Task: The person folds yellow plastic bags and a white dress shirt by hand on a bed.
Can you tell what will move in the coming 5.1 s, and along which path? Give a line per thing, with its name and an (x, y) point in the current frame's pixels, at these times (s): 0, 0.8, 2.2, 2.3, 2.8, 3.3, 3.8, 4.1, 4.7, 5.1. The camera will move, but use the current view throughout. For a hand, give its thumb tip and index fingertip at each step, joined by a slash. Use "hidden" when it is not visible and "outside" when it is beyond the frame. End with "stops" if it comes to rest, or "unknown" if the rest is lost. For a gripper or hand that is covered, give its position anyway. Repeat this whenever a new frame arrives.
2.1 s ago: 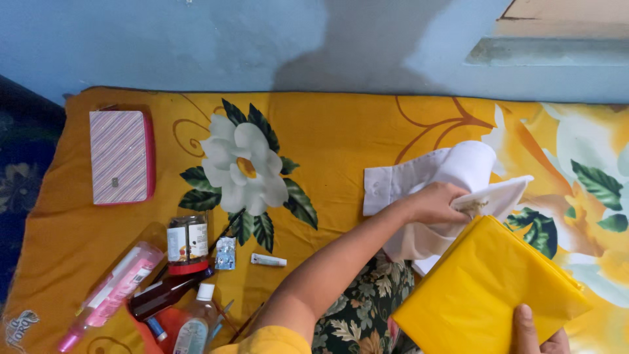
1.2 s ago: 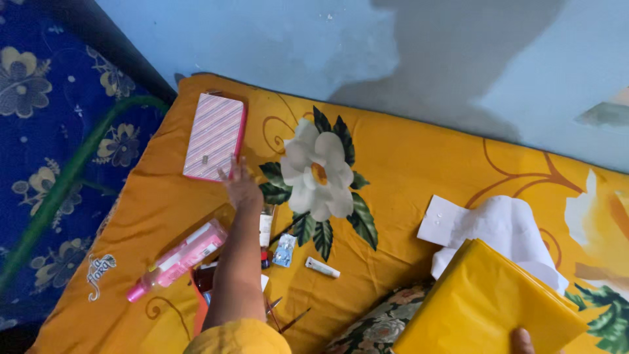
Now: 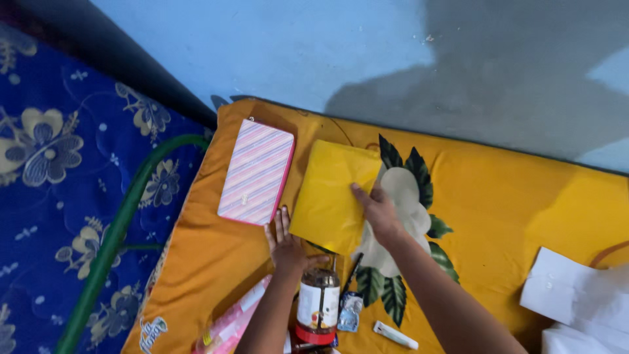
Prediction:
left hand: (327, 261)/(295, 213) (329, 264)/(303, 215) (362, 230)/(328, 194) (360, 229)/(337, 189) outside/(564, 301) outside outside outside outside outside
right hand: (355, 187)/(351, 182) (404, 217)/(408, 211) outside outside outside outside outside outside outside outside

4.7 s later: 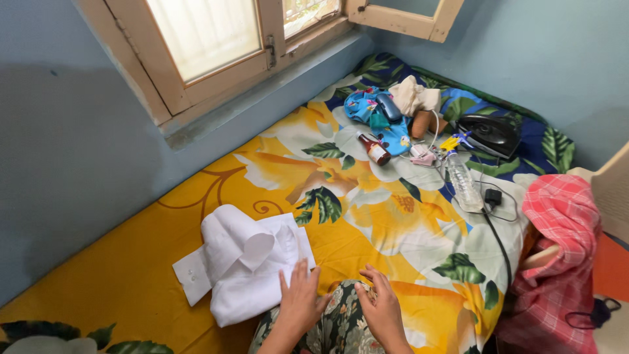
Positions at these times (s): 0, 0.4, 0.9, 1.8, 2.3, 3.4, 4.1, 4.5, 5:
white dress shirt: (248, 265) (248, 265) (248, 265) (238, 258) (247, 264) (244, 275) (296, 227) (343, 244) (337, 245)
left hand: (329, 294)/(316, 264) (350, 267)/(339, 259) (275, 240)/(280, 236) (255, 277)/(248, 271) (236, 285)/(235, 284) (249, 306)/(245, 305) (256, 257)/(256, 253) (280, 265)/(275, 264) (290, 258)/(278, 258)
right hand: (358, 283)/(362, 272) (320, 259)/(320, 256) (310, 251)/(310, 249) (254, 269)/(253, 260) (301, 258)/(319, 254) (286, 276)/(294, 273) (343, 212)/(343, 205) (423, 242)/(426, 238) (348, 268)/(358, 232)

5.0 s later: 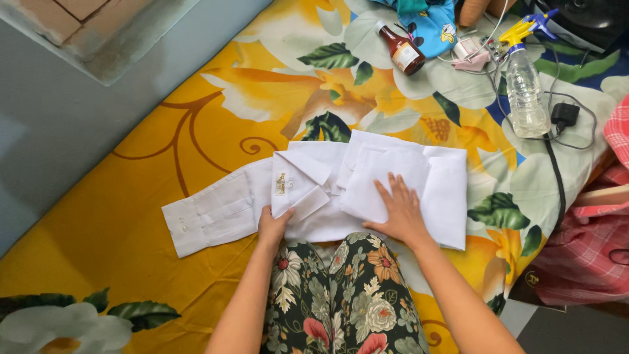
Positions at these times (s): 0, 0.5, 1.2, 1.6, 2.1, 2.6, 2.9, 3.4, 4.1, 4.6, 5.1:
white dress shirt: (349, 192) (348, 189) (396, 192) (396, 188) (393, 194) (388, 190) (385, 193) (386, 183) (399, 172) (386, 182) (397, 192)
left hand: (291, 209)/(278, 206) (296, 210)/(278, 204) (293, 201)/(267, 185) (307, 156)/(281, 138) (316, 226)/(307, 191) (302, 226)/(298, 222) (301, 223)/(298, 217) (357, 201)/(349, 183) (331, 152)/(325, 142) (313, 146)/(337, 135) (326, 156)/(344, 147)
right hand: (364, 224)/(378, 178) (427, 165)/(435, 159) (565, 232)/(609, 237) (486, 171)/(509, 152) (391, 232)/(394, 205) (358, 234)/(364, 209) (319, 251)/(321, 203) (358, 196)/(365, 180) (393, 174)/(391, 164) (345, 183)/(332, 161) (360, 158)/(360, 146)

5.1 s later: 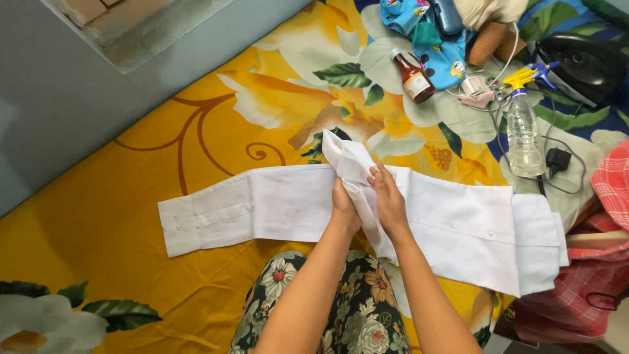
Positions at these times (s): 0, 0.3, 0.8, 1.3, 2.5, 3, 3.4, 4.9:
white dress shirt: (408, 211) (394, 210) (393, 201) (391, 152) (364, 8) (431, 155) (395, 165) (401, 173)
left hand: (342, 168)/(361, 161) (341, 181)/(357, 176) (352, 184)/(359, 173) (361, 111)/(371, 95) outside (585, 169)/(557, 136) (535, 211)/(527, 176) (275, 180)/(262, 176)
right hand: (379, 175)/(378, 162) (374, 172)/(379, 161) (358, 162)/(363, 148) (434, 97)/(418, 64) outside (567, 163)/(535, 135) (565, 213)/(539, 187) (537, 216)/(547, 212)

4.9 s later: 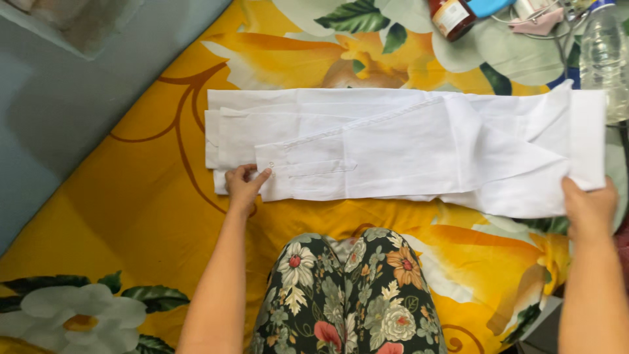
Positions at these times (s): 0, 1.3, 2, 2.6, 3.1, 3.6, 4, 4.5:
white dress shirt: (403, 148) (388, 147) (386, 141) (389, 144) (374, 139) (371, 131) stops
left hand: (268, 172)/(255, 169) (198, 121)/(193, 123) (225, 138)/(212, 134) (204, 148)/(200, 145) (217, 139)/(192, 123) (376, 133)/(377, 106) (323, 116)/(316, 89) (265, 117)/(256, 89)
right hand: (562, 179)/(575, 173) (474, 214)/(459, 175) (555, 197)/(555, 168) (552, 196)/(549, 176) (526, 176)/(523, 147) (385, 124)/(398, 96) (445, 121)/(472, 99) (440, 121)/(464, 100)

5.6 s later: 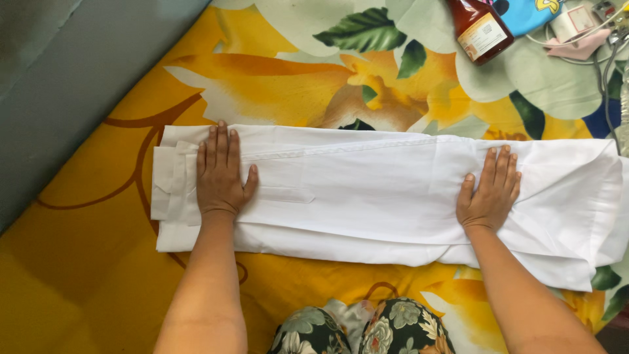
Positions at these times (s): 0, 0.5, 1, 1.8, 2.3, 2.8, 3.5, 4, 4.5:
left hand: (251, 164)/(231, 129) (252, 166)/(232, 131) (256, 165)/(238, 129) (254, 165)/(235, 130) (245, 165)/(228, 128) (237, 176)/(228, 148) (198, 162)/(200, 153) (186, 149)/(170, 152) (328, 157)/(301, 138)
right hand: (469, 176)/(493, 149) (367, 168)/(376, 144) (371, 148)/(401, 122) (392, 182)/(417, 153) (431, 210)/(453, 182) (431, 219)/(449, 190) (430, 220)/(447, 194) (427, 214)/(443, 189) (429, 216)/(446, 188)

